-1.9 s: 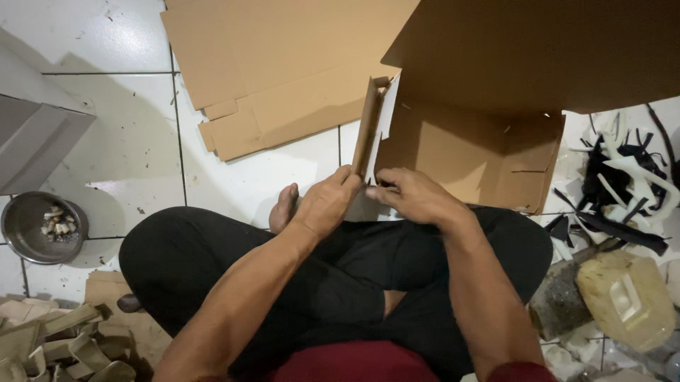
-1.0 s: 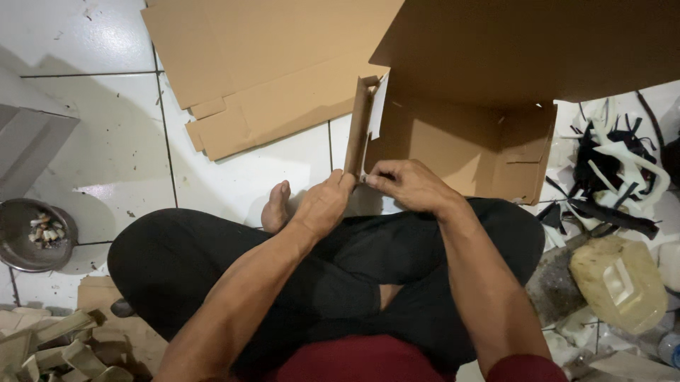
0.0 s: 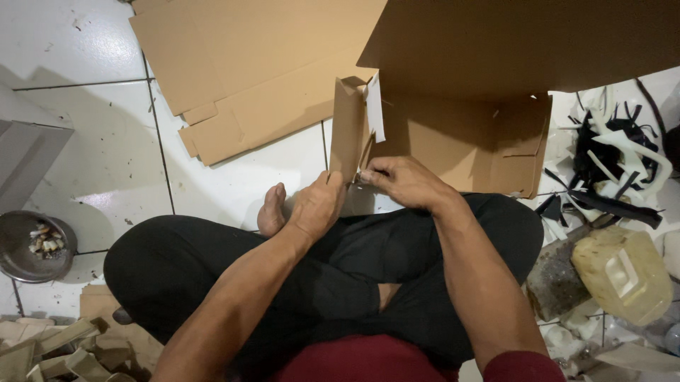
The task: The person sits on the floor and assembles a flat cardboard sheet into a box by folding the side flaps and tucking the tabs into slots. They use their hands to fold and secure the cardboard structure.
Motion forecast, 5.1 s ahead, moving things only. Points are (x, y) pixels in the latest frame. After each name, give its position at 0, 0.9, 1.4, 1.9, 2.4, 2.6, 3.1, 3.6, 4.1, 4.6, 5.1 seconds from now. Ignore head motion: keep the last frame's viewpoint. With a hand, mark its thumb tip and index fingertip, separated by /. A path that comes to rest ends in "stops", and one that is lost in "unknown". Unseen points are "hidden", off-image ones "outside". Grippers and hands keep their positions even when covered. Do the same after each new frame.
left hand: (341, 187)/(336, 191) (356, 197)/(351, 199) (353, 202)/(359, 202) (356, 201)/(357, 204) (354, 200)/(355, 202) (355, 200)/(355, 201) (363, 197)/(361, 201) (368, 198)/(362, 203) (362, 196)/(360, 203) (363, 195)/(362, 201) (366, 202)/(368, 199)
right hand: (365, 172)/(365, 182) (381, 205)/(376, 202) (370, 200)/(385, 197) (377, 194)/(384, 181) (373, 189)/(379, 180) (376, 193)/(386, 182) (388, 200)/(389, 186) (389, 201)/(387, 184) (389, 200)/(389, 186) (385, 202)/(391, 186) (397, 202)/(395, 187)

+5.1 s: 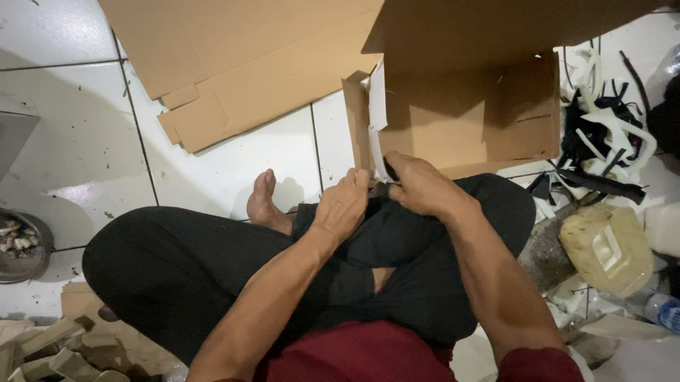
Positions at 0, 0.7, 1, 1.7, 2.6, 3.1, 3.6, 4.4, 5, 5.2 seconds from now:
brown cardboard box with lid: (462, 87) (470, 91) (472, 89) (471, 90) (471, 84) (471, 84) (472, 84) (473, 90) (464, 89) (447, 87)
left hand: (359, 188)/(361, 186) (353, 176)/(359, 173) (352, 182)/(358, 173) (364, 177)/(366, 177) (370, 176)/(366, 177) (374, 173)/(366, 175) (374, 172)/(369, 174) (373, 162)/(370, 130) (360, 164)/(354, 137) (350, 175)/(344, 151)
right hand: (391, 187)/(389, 172) (382, 177)/(386, 175) (390, 180)/(389, 172) (387, 179)/(387, 173) (386, 180)/(384, 172) (385, 179)/(386, 169) (391, 178)/(386, 168) (390, 169)/(388, 167) (409, 173)/(401, 177) (399, 176)/(387, 180)

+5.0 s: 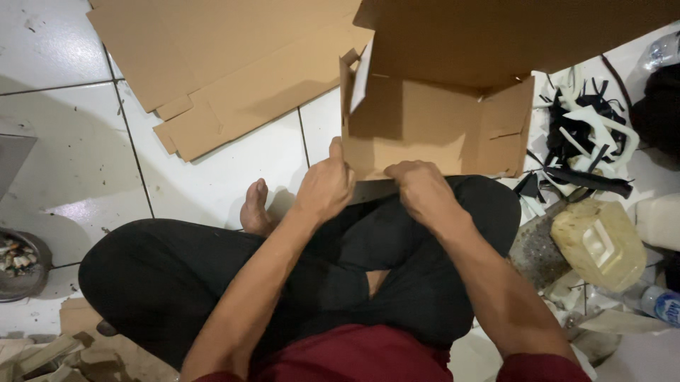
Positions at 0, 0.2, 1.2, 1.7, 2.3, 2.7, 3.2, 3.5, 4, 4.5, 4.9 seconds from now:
brown cardboard box with lid: (443, 92) (426, 91) (375, 104) (377, 104) (376, 104) (374, 103) (375, 103) (372, 102) (371, 102) (368, 99) (363, 98)
left hand: (347, 169)/(340, 143) (337, 180)/(331, 157) (294, 185)/(289, 179) (302, 198)/(300, 191) (308, 203)/(306, 189) (291, 173)/(284, 188) (301, 156)/(267, 139) (267, 142)/(266, 146) (269, 138)/(268, 155) (273, 125)/(271, 154) (271, 126)/(272, 147)
right hand: (396, 176)/(389, 180) (386, 179)/(375, 183) (337, 205)/(332, 204) (325, 222)/(313, 204) (305, 227)/(295, 202) (309, 218)/(310, 207) (281, 196)/(288, 170) (287, 199)/(300, 176) (261, 199)/(281, 159) (275, 188)/(293, 184) (271, 178)/(299, 165)

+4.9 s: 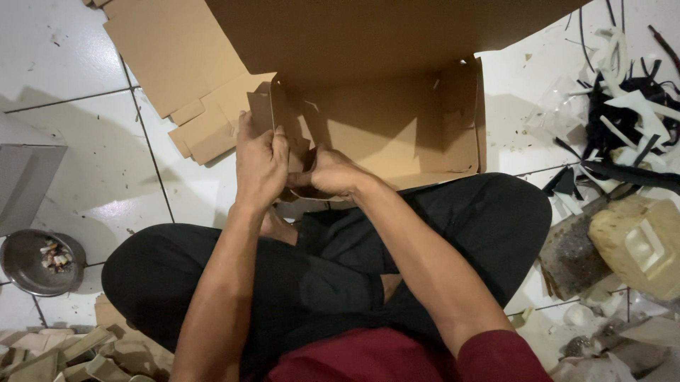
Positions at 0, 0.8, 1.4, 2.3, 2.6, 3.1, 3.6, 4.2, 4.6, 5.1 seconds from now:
brown cardboard box with lid: (374, 95) (372, 95) (372, 95) (376, 93) (375, 94) (381, 92) (382, 84) (378, 90) (390, 82) (399, 82)
left hand: (279, 129)/(282, 150) (278, 125)/(278, 149) (277, 125)/(280, 152) (287, 141)/(281, 142) (281, 135)/(281, 143) (287, 143)/(276, 136) (281, 131)/(276, 107) (280, 144)/(292, 115) (286, 142)/(302, 117) (285, 149)/(296, 119)
right hand: (279, 184)/(309, 168) (282, 178)/(306, 178) (282, 179)/(305, 179) (302, 169)/(310, 167) (282, 173)/(307, 163) (268, 170)/(284, 155) (289, 149)/(302, 138) (287, 180)/(296, 181) (293, 172)/(307, 167) (300, 187)/(313, 166)

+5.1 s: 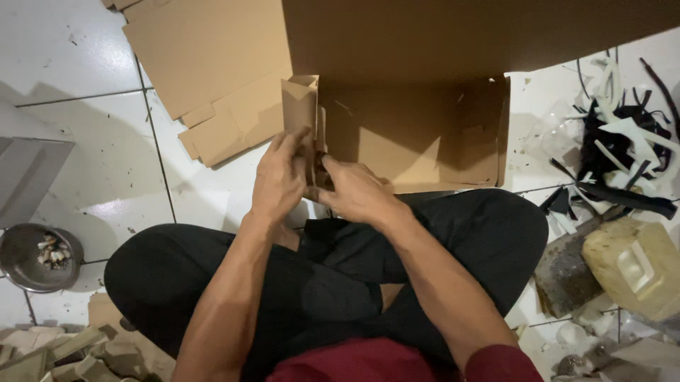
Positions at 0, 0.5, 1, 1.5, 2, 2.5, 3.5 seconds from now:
brown cardboard box with lid: (409, 100) (411, 96) (411, 95) (415, 95) (418, 94) (419, 94) (423, 101)
left hand: (296, 157)/(308, 129) (312, 213)/(310, 195) (312, 197)/(311, 200) (313, 194)/(316, 197) (321, 191)/(318, 196) (326, 191)/(326, 185) (328, 185)/(325, 188)
right hand: (309, 194)/(321, 175) (322, 183)/(326, 165) (319, 183)/(329, 169) (333, 188)/(332, 170) (339, 178)/(334, 167) (336, 180)/(334, 173) (333, 177)/(333, 170)

